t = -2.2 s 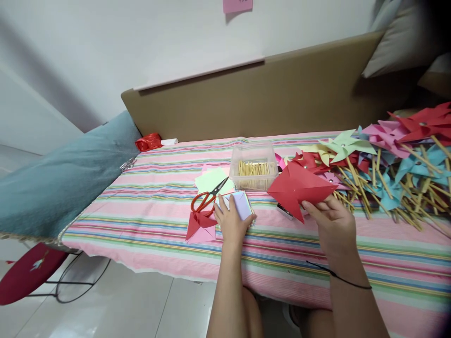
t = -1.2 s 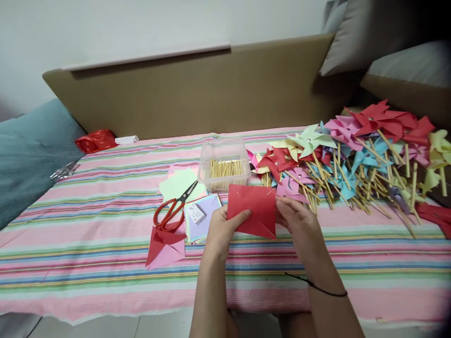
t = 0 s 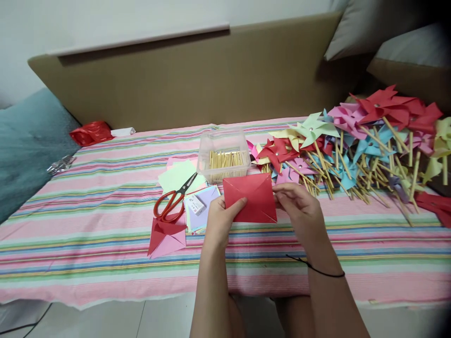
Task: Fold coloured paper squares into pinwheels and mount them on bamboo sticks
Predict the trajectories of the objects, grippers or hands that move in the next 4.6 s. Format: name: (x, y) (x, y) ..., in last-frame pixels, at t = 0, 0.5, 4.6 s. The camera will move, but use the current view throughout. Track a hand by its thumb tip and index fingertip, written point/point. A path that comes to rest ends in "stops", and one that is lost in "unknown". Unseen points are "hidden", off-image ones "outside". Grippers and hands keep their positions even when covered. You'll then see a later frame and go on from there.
left hand: (249, 197)/(248, 196) (248, 197)/(246, 196) (237, 250)/(243, 236)
right hand: (275, 193)/(273, 192) (267, 206)/(262, 206) (266, 196)/(280, 177)

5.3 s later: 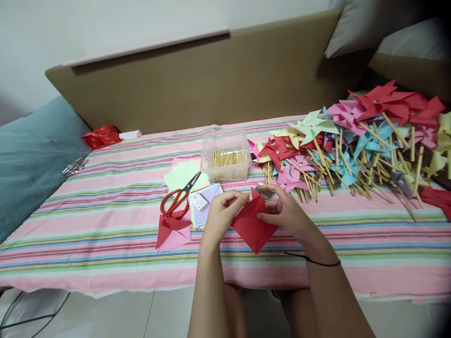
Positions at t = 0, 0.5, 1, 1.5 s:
left hand: (249, 194)/(249, 205) (255, 204)/(259, 208) (260, 211)/(252, 205) (259, 213)/(251, 202)

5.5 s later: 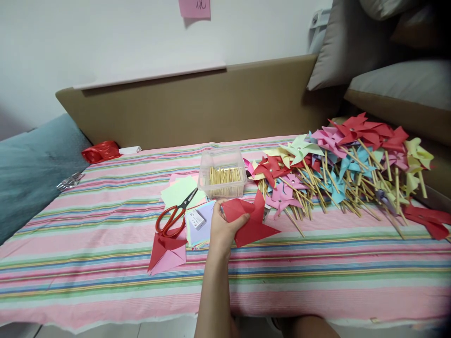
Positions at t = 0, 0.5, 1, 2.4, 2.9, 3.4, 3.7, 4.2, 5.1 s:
left hand: (250, 212)/(231, 203) (250, 212)/(231, 203) (250, 211)/(231, 203) (240, 206)/(234, 203) (255, 216)/(240, 207) (256, 217)/(248, 212) (254, 214)/(249, 214) (256, 216)/(234, 212) (249, 213)/(228, 210)

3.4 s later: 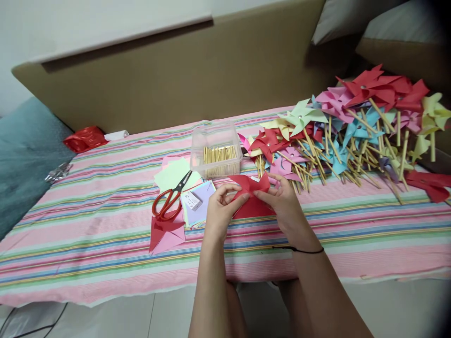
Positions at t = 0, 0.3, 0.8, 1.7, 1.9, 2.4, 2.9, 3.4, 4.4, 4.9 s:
red paper square for a pinwheel: (252, 196) (250, 195) (250, 199) (243, 197) (244, 198) (245, 201) (233, 189) (232, 186) (245, 185) (247, 185)
left hand: (250, 194)/(242, 190) (248, 191)/(243, 191) (250, 193)/(227, 191) (242, 191)/(220, 189) (244, 192)/(221, 188) (246, 197)/(223, 188) (230, 187)/(215, 187) (231, 185)/(213, 187) (244, 185)/(220, 186) (246, 186)/(223, 186)
right hand: (253, 190)/(267, 174) (253, 190)/(266, 174) (249, 193)/(262, 175) (245, 194)/(257, 177) (246, 196)/(259, 177) (247, 197)/(260, 177) (260, 183)/(265, 170) (242, 195)/(242, 194) (248, 187)/(273, 177) (250, 186)/(272, 175)

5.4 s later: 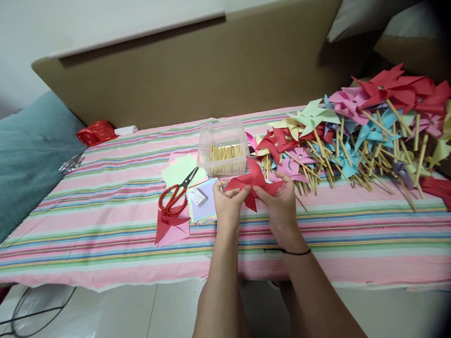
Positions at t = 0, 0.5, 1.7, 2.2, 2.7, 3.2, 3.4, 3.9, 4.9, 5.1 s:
red paper square for a pinwheel: (252, 184) (254, 199) (235, 188) (227, 188) (226, 188) (229, 188) (230, 189) (229, 188) (240, 183) (240, 183)
small metal pin: hidden hidden hidden hidden hidden hidden hidden (259, 182) (246, 187) (246, 185)
left hand: (251, 185)/(227, 183) (251, 198)/(233, 184) (233, 189)/(211, 180) (223, 188)/(203, 179) (223, 188)/(202, 181) (226, 187)/(205, 181) (227, 188)/(206, 181) (226, 189)/(205, 182) (240, 186)/(216, 178) (241, 186)/(217, 177)
right hand: (255, 185)/(277, 174) (254, 201)/(265, 178) (271, 176)/(276, 174) (262, 188)/(259, 193) (263, 188)/(258, 193) (261, 189)/(258, 195) (257, 189)/(256, 194) (259, 182)/(259, 185) (247, 187)/(249, 185) (249, 185)/(251, 186)

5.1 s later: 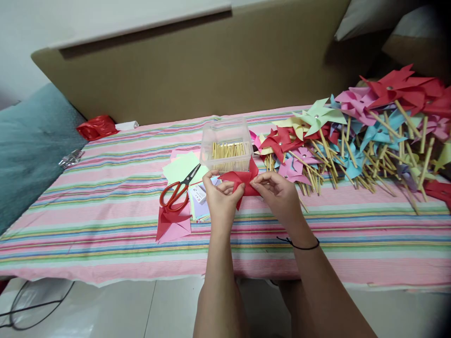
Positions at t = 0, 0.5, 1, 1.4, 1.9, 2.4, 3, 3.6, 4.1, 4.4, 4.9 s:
red paper square for a pinwheel: (243, 181) (243, 181) (243, 182) (244, 182) (248, 184) (252, 191) (252, 186) (202, 185) (198, 193) (190, 195) (197, 190)
left hand: (245, 184)/(220, 174) (246, 186)/(222, 173) (248, 186)/(223, 173) (247, 186)/(224, 173) (249, 187)/(225, 175) (251, 190)/(228, 176) (256, 190)/(232, 173) (199, 182)/(198, 179) (187, 187)/(188, 181) (176, 191)/(178, 182) (187, 185)/(189, 180)
right hand: (253, 184)/(254, 184) (251, 186)/(250, 188) (250, 186)/(249, 188) (251, 186)/(251, 186) (251, 186)/(264, 168) (252, 187)/(270, 160) (252, 187)/(268, 167) (253, 168)/(250, 167) (224, 155)/(227, 150) (225, 158)/(229, 155) (220, 139)/(218, 139)

